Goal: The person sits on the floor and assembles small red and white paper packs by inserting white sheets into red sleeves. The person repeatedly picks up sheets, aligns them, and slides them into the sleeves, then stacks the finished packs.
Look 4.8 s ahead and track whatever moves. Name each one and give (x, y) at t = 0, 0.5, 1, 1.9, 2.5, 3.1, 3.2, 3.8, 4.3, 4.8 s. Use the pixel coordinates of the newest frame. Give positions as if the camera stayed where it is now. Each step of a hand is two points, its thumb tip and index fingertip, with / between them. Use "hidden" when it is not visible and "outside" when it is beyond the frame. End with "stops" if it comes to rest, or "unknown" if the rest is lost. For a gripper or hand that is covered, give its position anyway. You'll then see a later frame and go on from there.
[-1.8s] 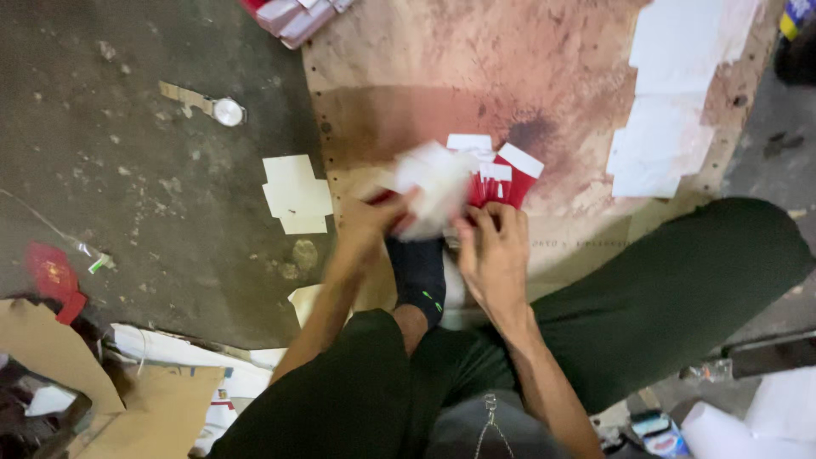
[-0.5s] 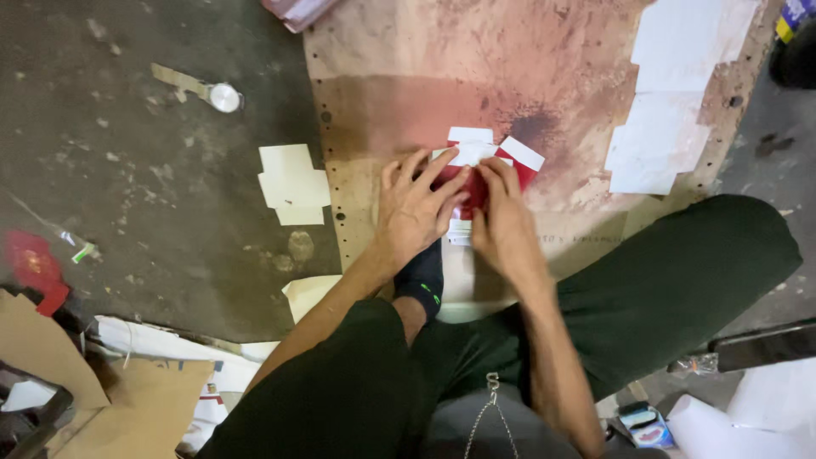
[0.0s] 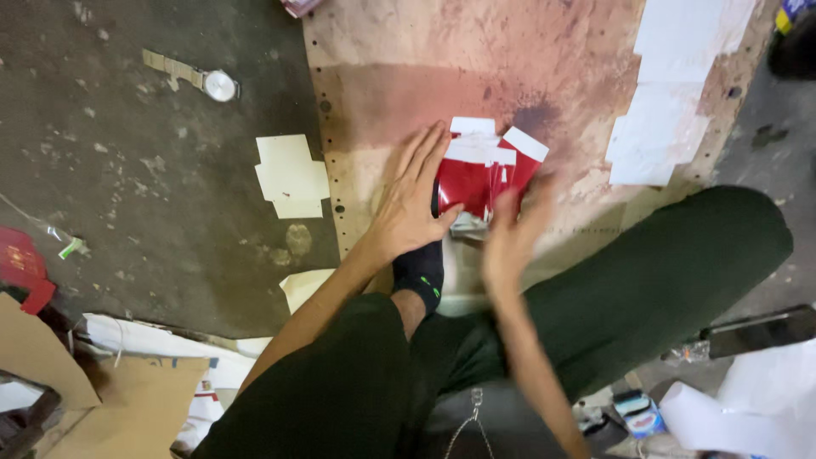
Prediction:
stack of red and white paper sleeves: (487, 176) (469, 184) (477, 174) (500, 179) (494, 193) (490, 150) (500, 175) (477, 160) (462, 158) (443, 147)
left hand: (460, 213)/(450, 136) (453, 182)/(471, 124) (447, 170)/(443, 152) (501, 195)/(507, 110) (486, 211)/(491, 132) (482, 196)/(491, 148) (492, 176)/(483, 153) (451, 194)/(453, 144) (474, 200)/(431, 103) (431, 164)/(437, 150)
right hand: (496, 193)/(542, 172) (465, 202)/(489, 158) (474, 197)/(512, 132) (548, 199)/(548, 122) (534, 237)/(540, 143) (488, 209)/(536, 154) (540, 179)/(558, 141) (453, 226)/(529, 158) (503, 207)/(529, 122) (455, 185)/(455, 139)

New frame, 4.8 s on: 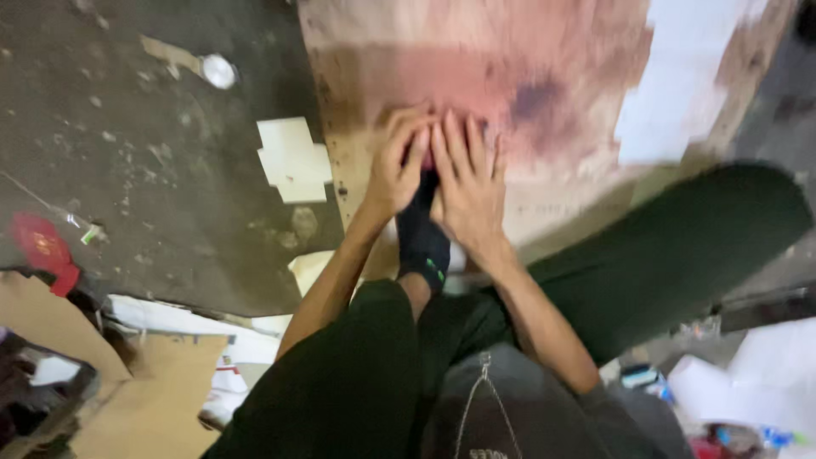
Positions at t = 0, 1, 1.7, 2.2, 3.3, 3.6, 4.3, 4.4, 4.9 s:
stack of red and white paper sleeves: (436, 147) (448, 160) (450, 167) (458, 160) (456, 193) (459, 194) (454, 184) (470, 173) (477, 104)
left hand: (426, 164)/(431, 151) (430, 163)/(431, 156) (444, 185)/(440, 161) (421, 180)/(439, 148) (450, 184)/(456, 159) (454, 179)/(462, 157) (454, 182)/(459, 159) (449, 165)/(449, 136) (419, 141)/(442, 110)
right hand: (449, 184)/(447, 139) (447, 191)/(492, 146) (459, 191)/(468, 147) (462, 195)/(535, 164) (472, 179)/(484, 148) (467, 173)/(482, 142) (491, 168)/(489, 141) (516, 143)/(508, 134) (520, 105)/(552, 48)

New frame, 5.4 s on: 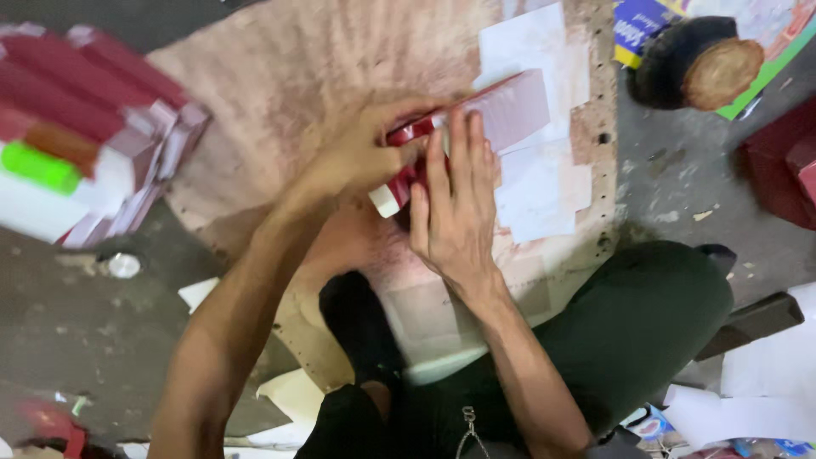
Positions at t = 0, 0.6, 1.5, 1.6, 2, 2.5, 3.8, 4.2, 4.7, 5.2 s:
stack of red and white paper sleeves: (462, 131) (466, 87) (452, 108) (443, 108) (448, 119) (446, 116) (447, 126) (422, 126) (444, 120) (431, 120)
round black tool with wooden knob: (695, 66) (695, 66) (695, 66) (695, 66) outside (670, 90) (789, 29) (477, 113) (489, 120) (526, 107)
left hand: (420, 150)/(432, 114) (413, 111)/(384, 78) (422, 143)/(430, 104) (416, 158)/(420, 120) (417, 165)/(419, 126) (410, 154)/(406, 94) (424, 171)/(391, 111) (434, 146)/(383, 73) (426, 156)/(387, 86) (441, 156)/(403, 85)
right hand: (424, 181)/(445, 128) (436, 125)/(512, 58) (496, 127)/(588, 40) (595, 118)/(702, 40) (791, 26)/outside (605, 99)/(650, 42) (720, 82)/(756, 70) (446, 127)/(474, 82) (451, 120)/(492, 75) (502, 111)/(541, 63)

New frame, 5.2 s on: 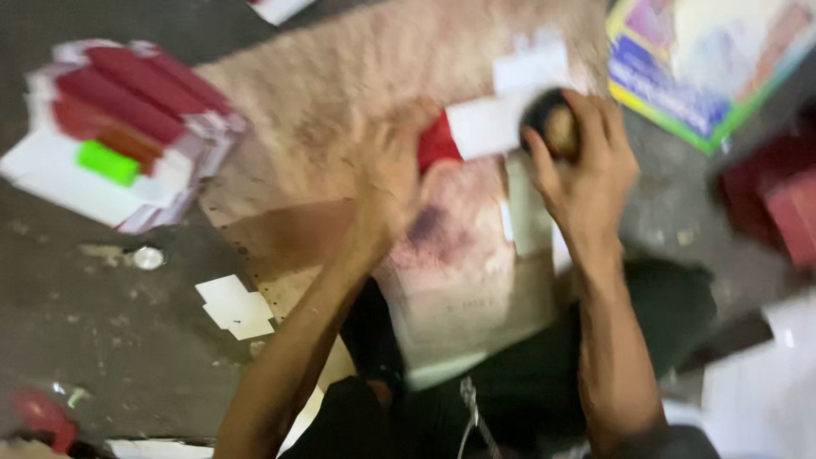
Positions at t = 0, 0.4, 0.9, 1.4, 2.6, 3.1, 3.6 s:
stack of red and white paper sleeves: (469, 130) (488, 125) (477, 132) (490, 137) (501, 130) (543, 111) (522, 122)
round black tool with wooden knob: (555, 125) (565, 163) (582, 124) (590, 104) (684, 100) stops
red and white paper sleeve: hidden hidden hidden hidden (466, 137) (454, 170) (713, 127)
left hand: (476, 161)/(452, 96) (460, 163)/(434, 89) (441, 169)/(497, 143) (468, 163)/(466, 103) (424, 168)/(446, 120) (434, 184)/(408, 126) (459, 133)/(485, 77)
right hand: (534, 127)/(574, 87) (529, 165)/(562, 119) (574, 138)/(620, 101) (542, 108)/(586, 66) (478, 170)/(539, 107) (482, 175)/(487, 156) (729, 146)/(732, 158)

